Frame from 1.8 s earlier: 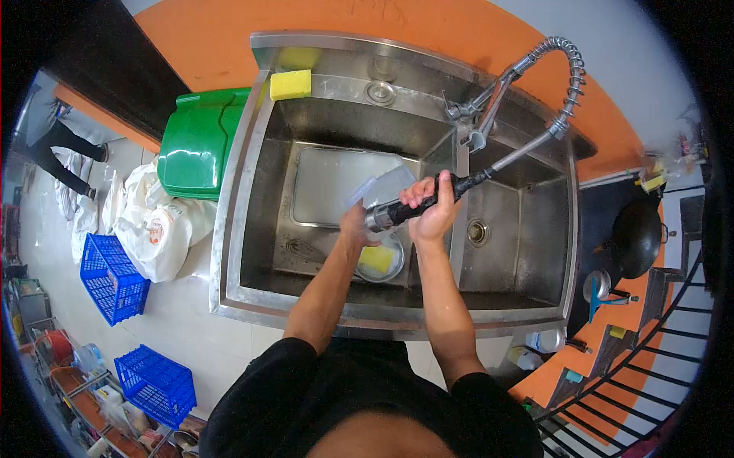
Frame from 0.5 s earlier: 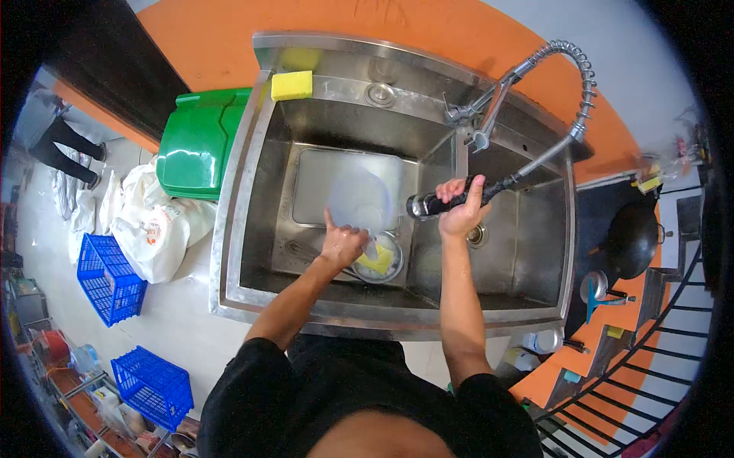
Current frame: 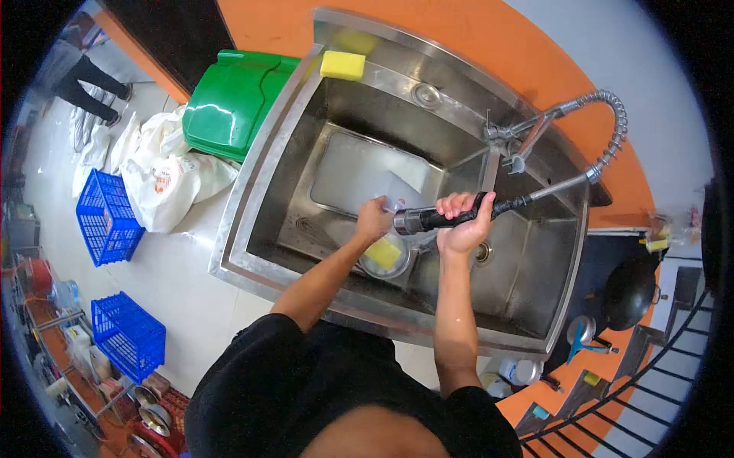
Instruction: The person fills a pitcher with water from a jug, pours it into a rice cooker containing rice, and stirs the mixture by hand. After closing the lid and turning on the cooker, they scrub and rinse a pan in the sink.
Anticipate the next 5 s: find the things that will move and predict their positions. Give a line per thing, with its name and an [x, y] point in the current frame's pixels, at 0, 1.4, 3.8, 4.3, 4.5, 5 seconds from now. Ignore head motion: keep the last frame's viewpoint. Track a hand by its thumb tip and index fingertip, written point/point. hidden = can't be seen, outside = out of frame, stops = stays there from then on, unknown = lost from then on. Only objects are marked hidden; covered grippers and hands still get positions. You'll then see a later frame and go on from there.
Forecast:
clear plastic measuring pitcher: [396, 197] [367, 207] [40, 353] [45, 360] stops
black faucet spray nozzle: [445, 215] [513, 162] hidden hidden hidden hidden
left hand: [391, 210]/[388, 205] [338, 205]/[357, 216] [36, 346]/[36, 349] [40, 354]/[40, 357] [39, 352]/[38, 356] [44, 341]/[43, 348]
right hand: [497, 193]/[469, 206] [474, 173]/[479, 161] [69, 242]/[68, 239] [44, 296]/[45, 294] [48, 298]/[48, 296] [50, 302]/[50, 300]

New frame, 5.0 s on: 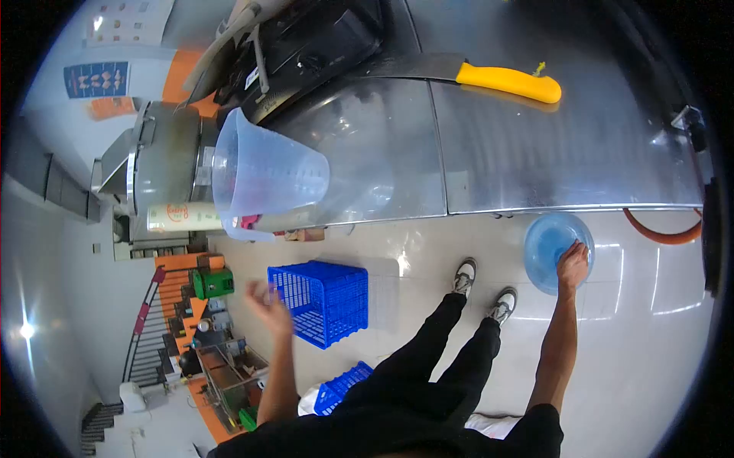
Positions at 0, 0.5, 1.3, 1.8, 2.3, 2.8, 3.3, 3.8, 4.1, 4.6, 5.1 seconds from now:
left hand: [275, 290]/[253, 278] [381, 319]/[371, 300] [409, 280]/[406, 259] [569, 261]/[575, 247] [576, 275]/[571, 256] [576, 265]/[574, 256] [561, 269]/[575, 253] [564, 275]/[572, 260] [560, 267]/[567, 254] [560, 279]/[570, 254] [570, 241]/[568, 247]
right hand: [576, 239]/[576, 247] [575, 240]/[575, 249] [577, 242]/[576, 250] [582, 245]/[580, 253] [585, 244]/[580, 252] [584, 246]/[581, 253] [567, 267]/[574, 259] [562, 270]/[569, 260] [563, 268]/[569, 259] [563, 266]/[569, 258] [577, 243]/[576, 249]

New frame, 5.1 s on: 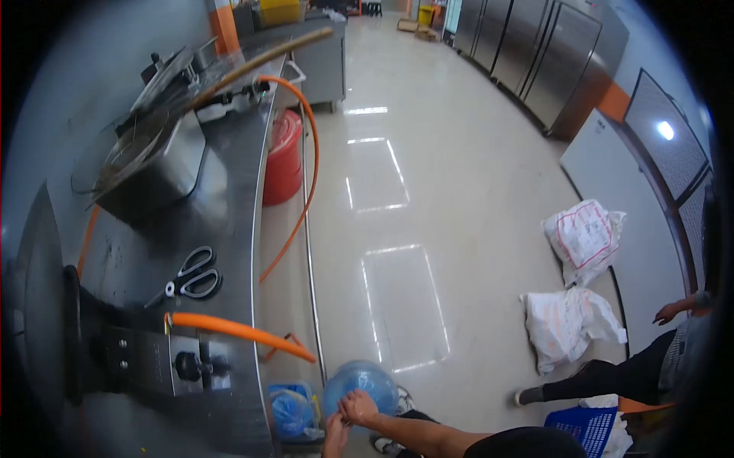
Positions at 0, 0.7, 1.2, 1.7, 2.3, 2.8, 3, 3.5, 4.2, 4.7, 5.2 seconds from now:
large blue water jug: [360, 392] [359, 400] [360, 400] [359, 402] [356, 399] [358, 403] [357, 404] [356, 395] [359, 395] [359, 393] [363, 377]
left hand: [340, 410]/[346, 409] [372, 407]/[352, 405] [376, 410]/[350, 409] [371, 423]/[368, 421] outside outside outside [362, 406]/[366, 407] [360, 413]/[359, 417] [375, 406]/[355, 401] [375, 388]/[360, 383]
right hand: [340, 406]/[346, 404] [340, 403]/[345, 401] [341, 406]/[348, 406] [359, 402]/[361, 412] [358, 405]/[364, 395] [350, 416]/[352, 403] [353, 418]/[353, 403] [476, 385]/[482, 386] [427, 414]/[429, 409] [388, 402]/[392, 391] [381, 372]/[387, 359]

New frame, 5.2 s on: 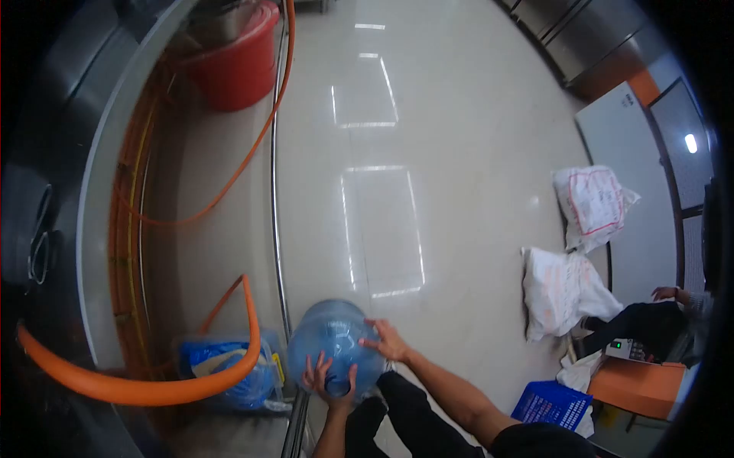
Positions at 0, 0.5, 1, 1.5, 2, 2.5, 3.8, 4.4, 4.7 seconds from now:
large blue water jug: [336, 347] [339, 343] [343, 361] [360, 370] outside hidden hidden hidden hidden
left hand: [352, 365]/[332, 360] [365, 376]/[339, 367] [372, 418]/[348, 406] [384, 412]/[355, 399] unknown
right hand: [361, 340]/[368, 319] [367, 344]/[371, 320] [359, 292]/[359, 301] [386, 309]/[378, 316] [542, 406]/[508, 404] outside unknown

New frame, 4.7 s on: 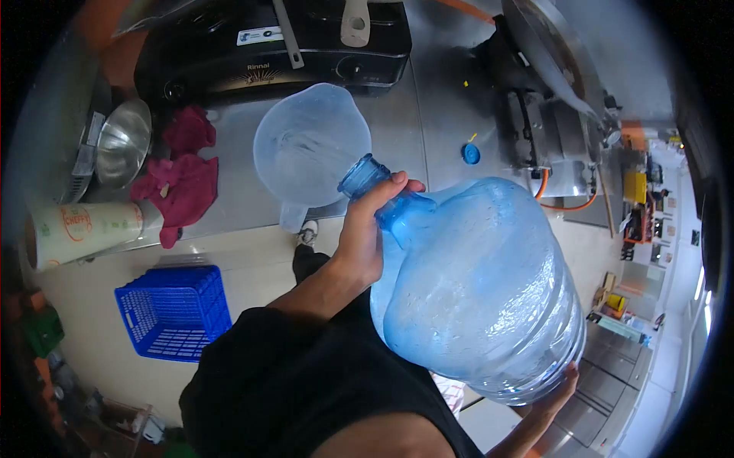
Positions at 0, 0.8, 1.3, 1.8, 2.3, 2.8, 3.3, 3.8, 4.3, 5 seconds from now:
large blue water jug: [479, 286] [466, 289] [467, 287] [465, 285] [466, 284] [469, 282] [463, 278] [467, 278] [469, 265] [516, 162]
left hand: [397, 175]/[404, 181] [400, 172]/[408, 178] [396, 166]/[406, 175] [392, 165]/[404, 172] [391, 165]/[405, 172] [390, 166]/[403, 171] [393, 169]/[402, 175] [392, 165]/[399, 170] [415, 163]/[421, 170] [661, 161]/[655, 138]
right hand: [574, 363]/[563, 346] [570, 366]/[558, 354] [572, 365]/[560, 351] [573, 365]/[563, 354] [573, 362]/[562, 351] [575, 360]/[564, 349] [567, 346]/[554, 326] [568, 345]/[561, 326] [568, 324]/[554, 305] [539, 238]/[521, 216]

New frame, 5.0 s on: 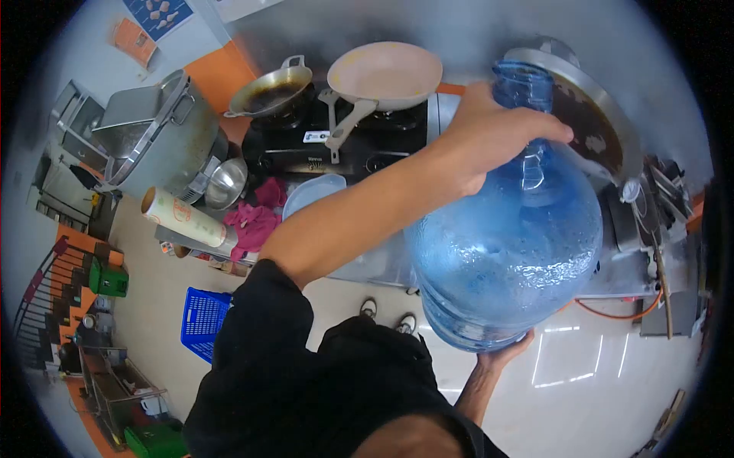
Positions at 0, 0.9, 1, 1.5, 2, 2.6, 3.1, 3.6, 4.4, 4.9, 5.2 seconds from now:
clear plastic measuring pitcher: [312, 195] [312, 195] [312, 195] [312, 195] [340, 225] [261, 115] [134, 85] [129, 89] [135, 92] [131, 99] [123, 110]
large blue water jug: [502, 238] [475, 192] [452, 191] [93, 158] stops
rectangular steel pan with rice grains: [128, 120] [128, 120] [128, 120] [127, 129] [141, 115] [138, 115] [145, 111] [147, 119] stops
left hand: [563, 137]/[550, 117] [586, 174]/[571, 133] [568, 162]/[553, 108] [103, 129]/[96, 120] [112, 109]/[110, 106] [108, 98]/[111, 87] [112, 99]/[116, 93] [113, 100]/[115, 97] [112, 102]/[113, 100] [111, 96]/[112, 98] [113, 95]/[113, 98]
right hand: [534, 324]/[521, 301] [361, 304]/[366, 286] [324, 298]/[333, 272] [291, 244]/[293, 250] [342, 261]/[338, 267] [201, 168]/[204, 131] [85, 86]/[91, 87] [97, 86]/[99, 87] [103, 85]/[106, 85] [99, 93]/[102, 91] [92, 106]/[95, 105]

